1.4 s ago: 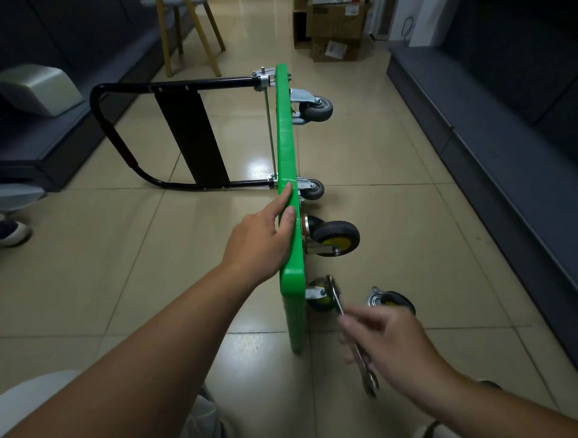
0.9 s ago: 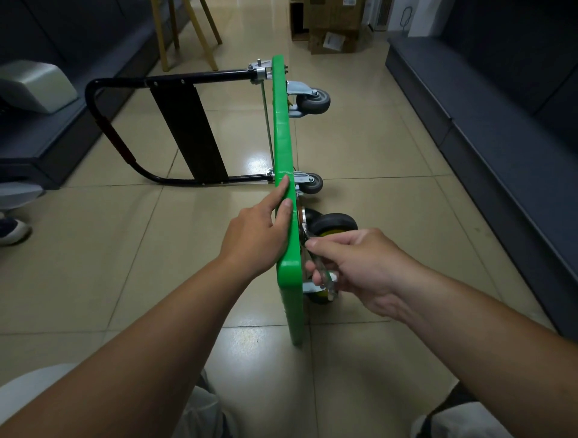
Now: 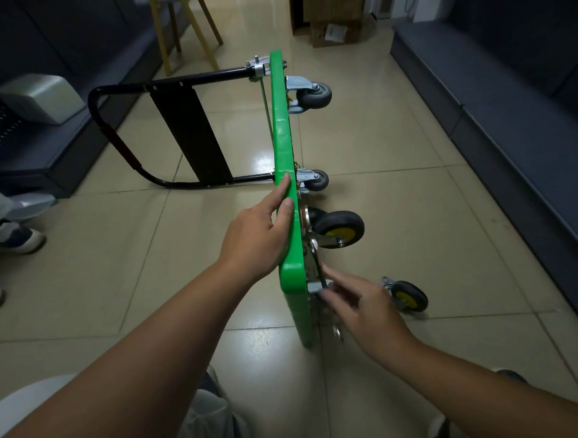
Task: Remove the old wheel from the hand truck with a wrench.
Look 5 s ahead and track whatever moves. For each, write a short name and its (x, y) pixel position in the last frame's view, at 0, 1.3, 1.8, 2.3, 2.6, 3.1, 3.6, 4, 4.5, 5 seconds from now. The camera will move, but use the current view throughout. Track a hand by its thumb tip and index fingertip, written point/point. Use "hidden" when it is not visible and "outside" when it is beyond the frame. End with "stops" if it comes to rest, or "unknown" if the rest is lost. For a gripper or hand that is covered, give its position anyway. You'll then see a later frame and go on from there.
silver open-end wrench: (325, 289) (317, 276) (315, 275) (366, 312) (330, 268) (317, 284) (315, 291) (345, 279) (321, 264) (314, 285)
right hand: (324, 294)/(320, 259) (306, 259)/(296, 253) (315, 277)/(311, 238) (355, 294)/(343, 285) (321, 252)/(312, 256) (309, 270)/(297, 258) (315, 292)/(306, 257) (336, 267)/(332, 259) (308, 254)/(303, 257) (313, 285)/(310, 251)

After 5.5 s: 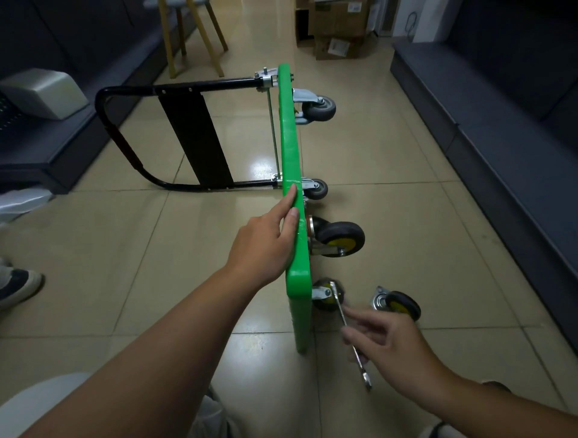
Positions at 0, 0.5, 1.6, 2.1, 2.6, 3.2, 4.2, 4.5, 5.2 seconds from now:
silver open-end wrench: (350, 335) (328, 271) (317, 291) (349, 318) (326, 270) (316, 288) (332, 271) (321, 278) (324, 318)
right hand: (345, 332)/(339, 303) (319, 260)/(314, 252) (316, 292)/(315, 257) (343, 307)/(337, 289) (317, 258)/(308, 256) (316, 291)/(313, 256) (321, 259)/(315, 261) (311, 266)/(305, 265) (322, 318)/(316, 282)

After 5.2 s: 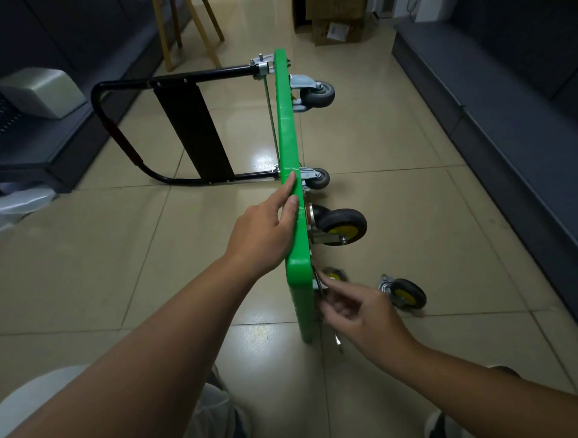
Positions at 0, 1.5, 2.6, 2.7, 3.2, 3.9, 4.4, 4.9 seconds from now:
silver open-end wrench: (326, 307) (323, 281) (332, 262) (334, 259) (328, 256) (321, 274) (337, 273) (322, 267)
right hand: (324, 308)/(317, 271) (318, 271)/(310, 254) (325, 247)/(322, 239) (326, 241)/(321, 237) (314, 241)/(314, 247) (324, 282)/(321, 249) (332, 253)/(328, 246) (314, 250)/(309, 255)

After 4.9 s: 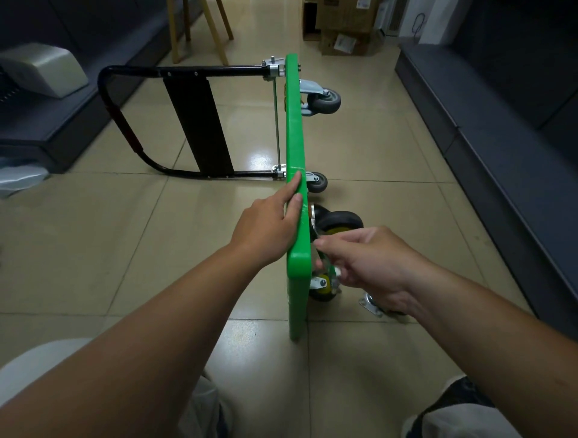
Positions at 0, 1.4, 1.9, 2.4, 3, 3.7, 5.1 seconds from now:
silver open-end wrench: (325, 258) (342, 340) (342, 345) stops
left hand: (298, 192)/(300, 166) (300, 244)/(296, 174) (300, 242)/(297, 176) (295, 247)/(292, 179) (299, 242)/(288, 175) (285, 237)/(279, 177) (290, 230)/(282, 181)
right hand: (315, 244)/(310, 249) (339, 345)/(345, 342) unknown

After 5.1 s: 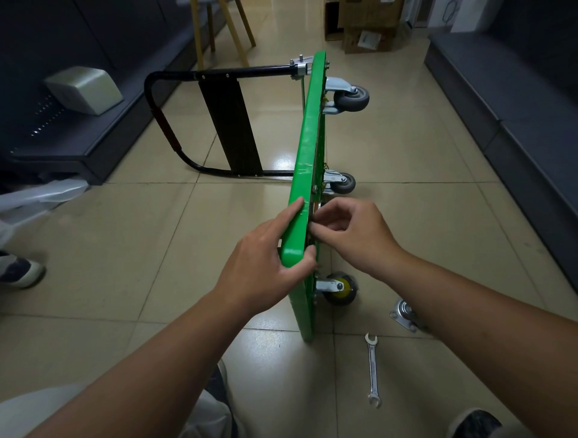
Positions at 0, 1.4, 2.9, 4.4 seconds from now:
silver open-end wrench: (373, 369) (373, 369) (373, 369) (391, 336)
small metal nut: (312, 221) (313, 222) (363, 312) (361, 322)
right hand: (310, 226)/(313, 220) (312, 230)/(315, 221) (361, 316)/(364, 313) (380, 322)/(383, 330)

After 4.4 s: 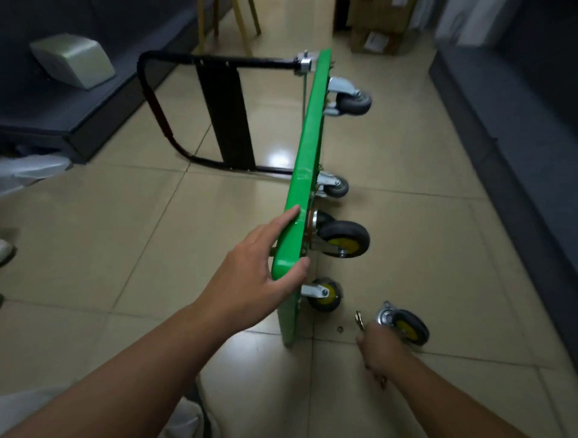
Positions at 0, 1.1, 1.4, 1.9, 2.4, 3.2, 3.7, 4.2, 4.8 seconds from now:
silver open-end wrench: (369, 349) (340, 299) (335, 294) (325, 295) (320, 290) (351, 320) (335, 287) (317, 289) (330, 303)
left hand: (308, 261)/(299, 203) (325, 248)/(325, 205) (313, 242)/(318, 205) (331, 273)/(314, 203) (318, 274)/(312, 203) (329, 267)/(311, 199) (305, 235)/(311, 200) (334, 277)/(314, 201) (327, 282)/(316, 203)
right hand: (360, 334)/(362, 342) (336, 276)/(329, 272) (332, 271)/(322, 270) (326, 289)/(316, 272) (318, 286)/(320, 262) (350, 297)/(334, 297) (328, 269)/(316, 266) (323, 271)/(310, 266) (319, 284)/(318, 262)

